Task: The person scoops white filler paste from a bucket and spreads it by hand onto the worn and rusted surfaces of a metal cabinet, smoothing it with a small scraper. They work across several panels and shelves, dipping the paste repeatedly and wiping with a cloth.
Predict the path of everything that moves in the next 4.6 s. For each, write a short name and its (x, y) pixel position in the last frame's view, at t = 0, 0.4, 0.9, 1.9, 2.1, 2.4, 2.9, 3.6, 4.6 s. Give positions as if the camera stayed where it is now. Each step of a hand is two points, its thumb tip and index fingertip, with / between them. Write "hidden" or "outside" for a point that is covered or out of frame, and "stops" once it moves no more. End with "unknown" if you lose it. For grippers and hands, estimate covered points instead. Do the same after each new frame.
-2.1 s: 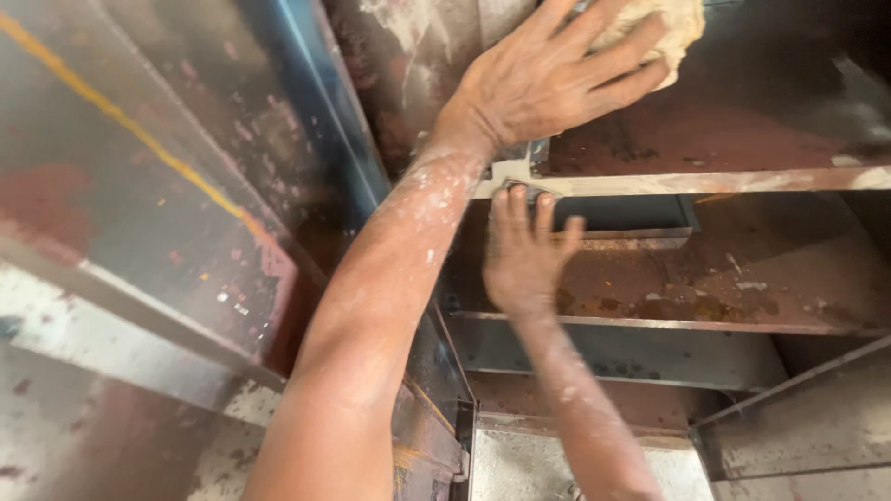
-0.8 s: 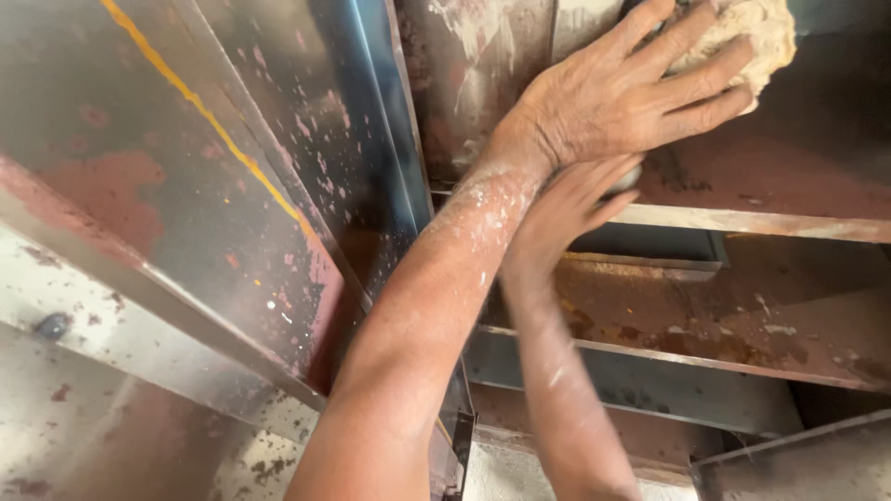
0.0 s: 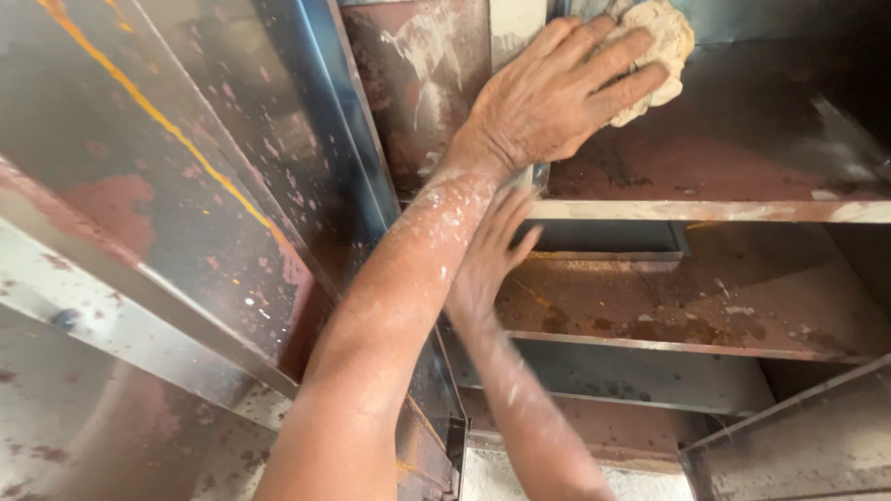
crumpled beige cloth rag: (647, 56) (655, 53) (662, 49) outside outside (666, 4) (673, 6) (663, 15) (513, 170)
grey sandpaper piece: (521, 184) (525, 203) (529, 224) (533, 189) (547, 154) (549, 154) (553, 203) (529, 216) (679, 286)
left hand: (607, 103)/(660, 65) (606, 93)/(659, 69) (614, 100)/(668, 72) (603, 59)/(676, 15) (595, 77)/(678, 20) (598, 78)/(680, 19) (603, 70)/(671, 25) (604, 69)/(658, 31) (504, 207)/(525, 179)
right hand: (446, 218)/(514, 186) (457, 266)/(490, 225) (524, 235)/(520, 201) (526, 223)/(511, 185) (516, 232)/(503, 196) (500, 232)/(496, 190) (503, 230)/(498, 192) (535, 245)/(533, 201) (681, 302)/(719, 240)

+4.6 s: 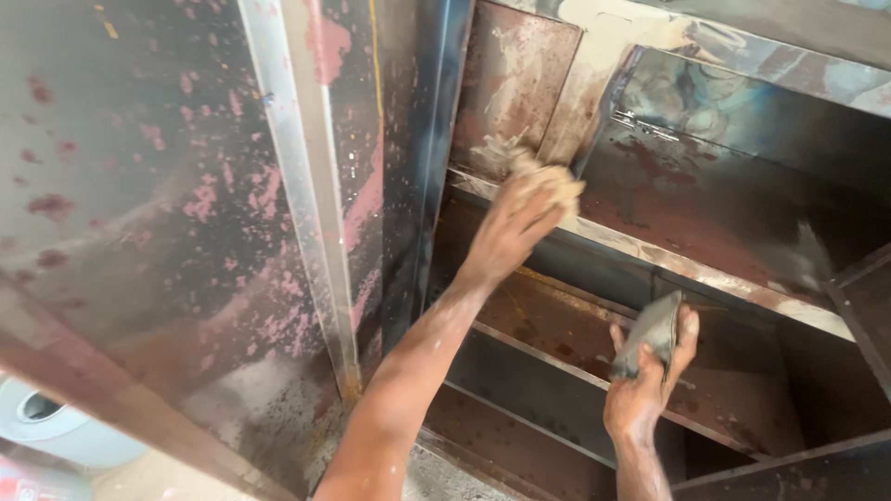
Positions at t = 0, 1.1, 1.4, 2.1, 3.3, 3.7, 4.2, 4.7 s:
crumpled beige cloth rag: (548, 192) (553, 232) (494, 252) (520, 280) (518, 296) (533, 297) (518, 297) (520, 308)
grey sandpaper piece: (649, 337) (642, 426) (630, 404) (585, 173) (590, 165) (568, 189) (570, 202) (561, 201)
left hand: (528, 221)/(556, 203) (554, 269)/(542, 197) (530, 259)/(544, 181) (520, 286)/(529, 217) (504, 260)/(528, 259) (512, 267)/(547, 272) (498, 267)/(526, 264) (507, 277)/(526, 282)
right hand: (645, 350)/(694, 311) (640, 441)/(650, 426) (635, 388)/(643, 378) (557, 180)/(593, 167) (568, 187)/(593, 191) (567, 185)/(594, 188) (566, 199)/(597, 200) (559, 205)/(580, 207)

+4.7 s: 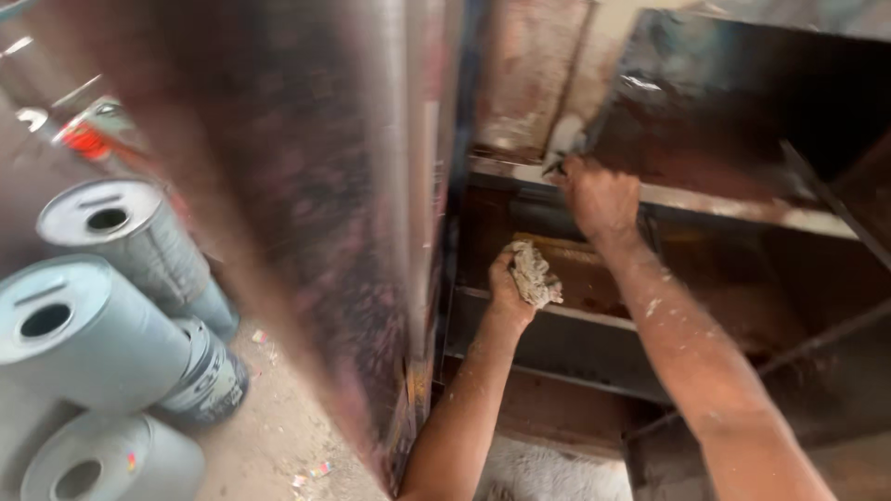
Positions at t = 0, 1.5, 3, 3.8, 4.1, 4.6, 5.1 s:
crumpled beige cloth rag: (533, 276) outside outside outside outside outside outside
grey sandpaper piece: (560, 167) outside outside hidden hidden hidden hidden
left hand: (514, 250)/(534, 251) outside outside outside outside outside outside
right hand: (558, 172)/(579, 169) outside outside outside outside outside outside

